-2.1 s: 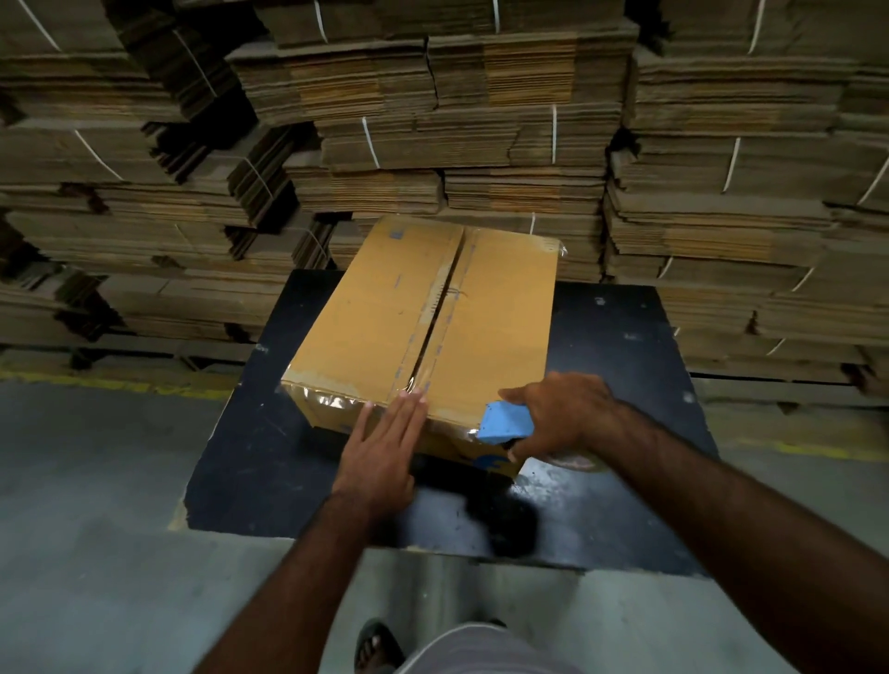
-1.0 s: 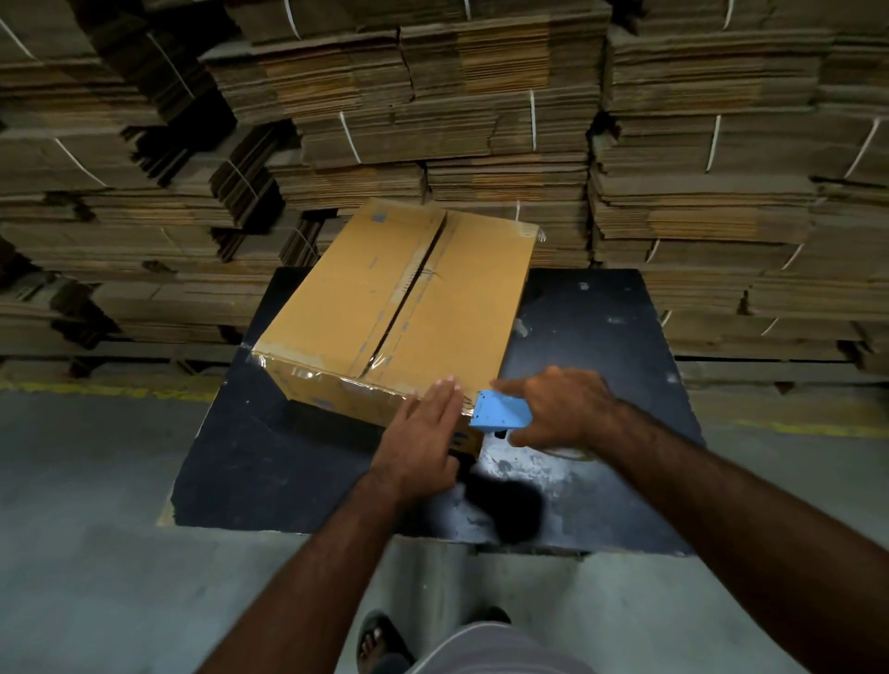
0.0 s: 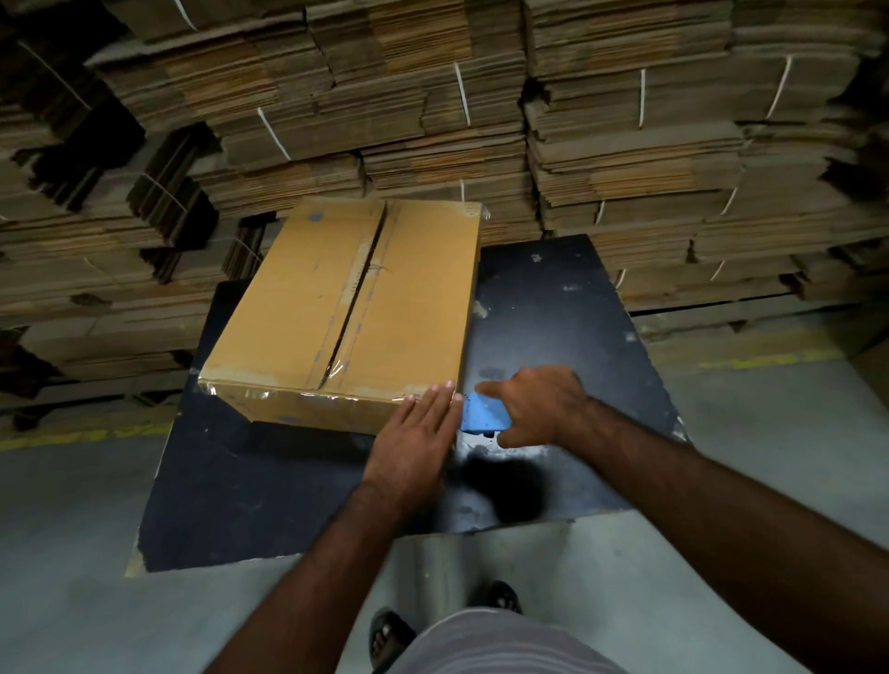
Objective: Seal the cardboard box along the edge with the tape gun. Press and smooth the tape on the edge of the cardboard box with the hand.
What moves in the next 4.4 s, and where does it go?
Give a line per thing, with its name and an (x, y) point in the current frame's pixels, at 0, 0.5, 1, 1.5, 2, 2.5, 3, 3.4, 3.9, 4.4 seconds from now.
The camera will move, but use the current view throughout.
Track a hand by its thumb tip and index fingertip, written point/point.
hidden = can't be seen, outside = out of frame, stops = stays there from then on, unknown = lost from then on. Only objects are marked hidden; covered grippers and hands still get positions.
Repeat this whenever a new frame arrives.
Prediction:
blue tape gun: (503, 416) (564, 413) (584, 436) (592, 443) stops
brown cardboard box: (354, 306) (357, 299) (361, 301) (332, 305) (318, 301) (296, 310) (296, 314) (306, 311) (312, 313) (303, 314)
left hand: (442, 452)/(458, 382) (450, 444)/(459, 373) (448, 451)/(461, 376) (303, 390)/(303, 376) (193, 392)/(226, 406) (201, 396)/(219, 406) (218, 418)/(216, 418) (231, 402)/(229, 409) (240, 406)/(262, 399) (224, 436)/(231, 394)
right hand: (496, 431)/(485, 388) (556, 413)/(572, 388) (570, 442)/(572, 402) (387, 386)/(383, 347) (230, 381)/(245, 360) (227, 412)/(246, 381) (210, 408)/(233, 373) (234, 410)/(241, 372) (244, 413)/(238, 370) (232, 415)/(234, 370)

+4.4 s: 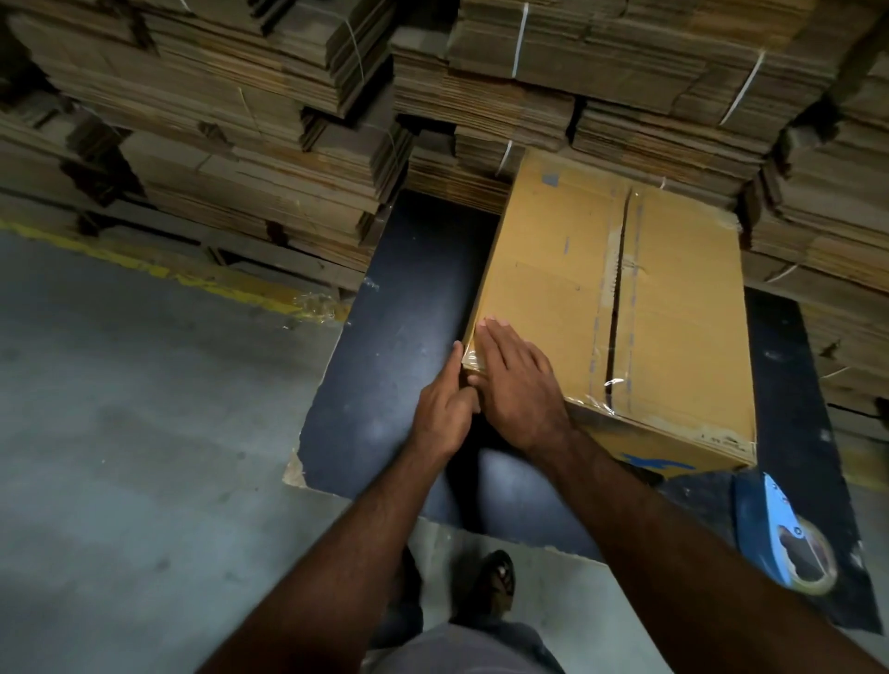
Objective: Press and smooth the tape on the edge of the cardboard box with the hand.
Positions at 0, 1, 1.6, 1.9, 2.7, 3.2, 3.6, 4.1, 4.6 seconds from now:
brown cardboard box: (615, 306) (634, 308) (631, 312) (639, 313) (638, 319) (646, 323) (648, 324) (651, 326) (672, 322)
left hand: (471, 398)/(459, 344) (512, 370)/(513, 326) (520, 388)/(516, 340) (528, 401)/(530, 352) (558, 430)/(603, 371) (622, 436)/(636, 391) (676, 436)/(663, 386) (712, 444)/(709, 393) (726, 453)/(738, 402)
right hand: (474, 375)/(485, 325) (544, 380)/(559, 350) (550, 395)/(572, 364) (565, 405)/(586, 365) (624, 421)/(636, 384) (663, 439)/(675, 395) (694, 440)/(709, 399) (726, 451)/(736, 405) (765, 475)/(763, 434)

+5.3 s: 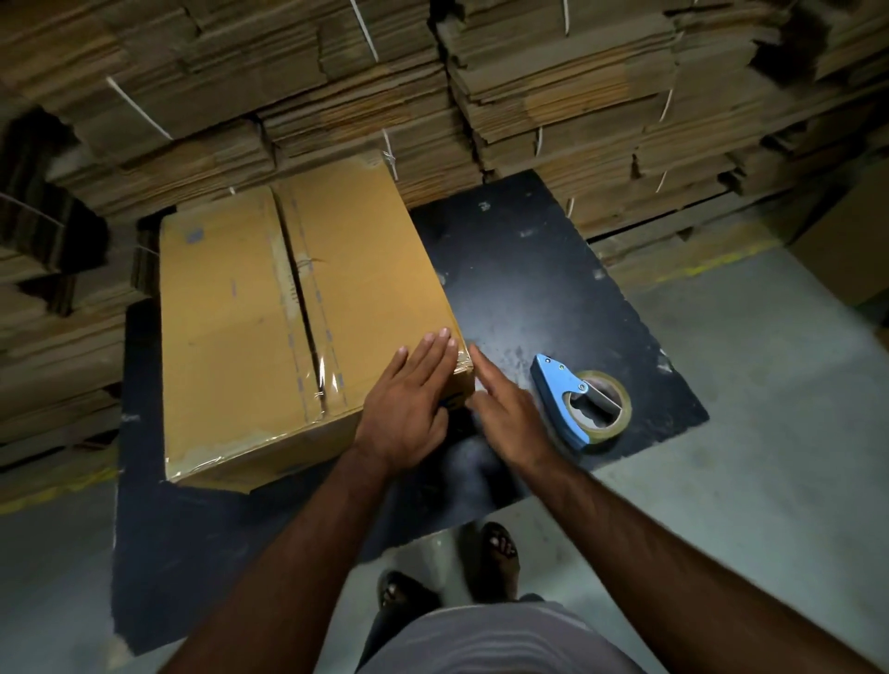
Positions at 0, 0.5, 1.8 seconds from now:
left hand: (439, 411)/(452, 342) (483, 382)/(447, 345) (419, 447)/(425, 357)
right hand: (473, 402)/(478, 348) (484, 403)/(498, 351) (440, 346)/(462, 323)

